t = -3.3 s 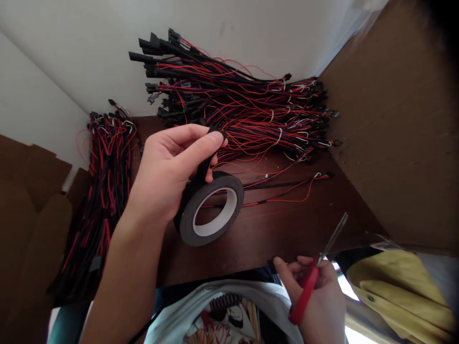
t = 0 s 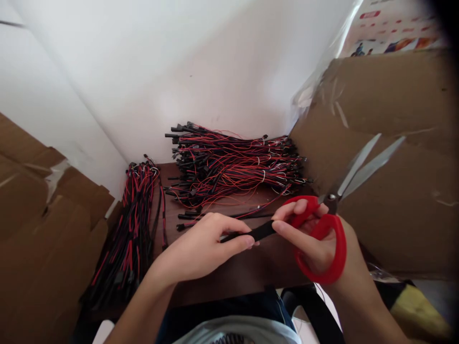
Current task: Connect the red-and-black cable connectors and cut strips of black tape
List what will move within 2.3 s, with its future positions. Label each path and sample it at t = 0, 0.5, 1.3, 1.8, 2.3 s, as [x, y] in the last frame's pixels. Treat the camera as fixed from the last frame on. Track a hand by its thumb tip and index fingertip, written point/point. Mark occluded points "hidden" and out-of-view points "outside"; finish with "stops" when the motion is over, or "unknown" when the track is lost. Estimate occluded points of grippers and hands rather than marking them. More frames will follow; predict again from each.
black tape roll: [226, 245] [235, 257] [225, 255] [224, 255] [227, 259]
red-handled scissors: [329, 205] [336, 210] [296, 277] [282, 275] hidden
left hand: [256, 240]/[255, 254] [268, 245]/[259, 267] [252, 240]/[244, 267] [253, 238]/[243, 266] [256, 243]/[245, 270]
right hand: [274, 222]/[292, 217] [275, 226]/[292, 225] [286, 291]/[278, 276] [271, 290]/[268, 278] unknown

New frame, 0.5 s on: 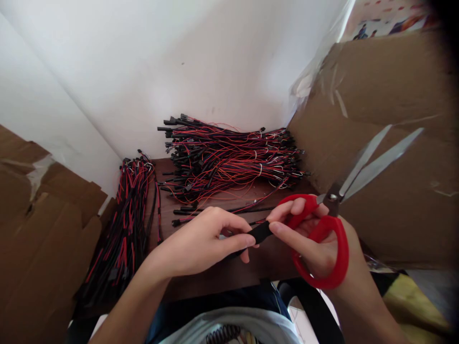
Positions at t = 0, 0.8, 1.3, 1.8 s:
black tape roll: [228, 252] [218, 251] [217, 250] [220, 254]
red-handled scissors: [331, 203] [290, 271] [276, 269] hidden
left hand: [262, 239]/[252, 262] [245, 236]/[237, 262] [247, 233]/[236, 261] [249, 238]/[238, 265]
right hand: [269, 221]/[287, 219] [280, 284]/[273, 269] [264, 284]/[262, 272] unknown

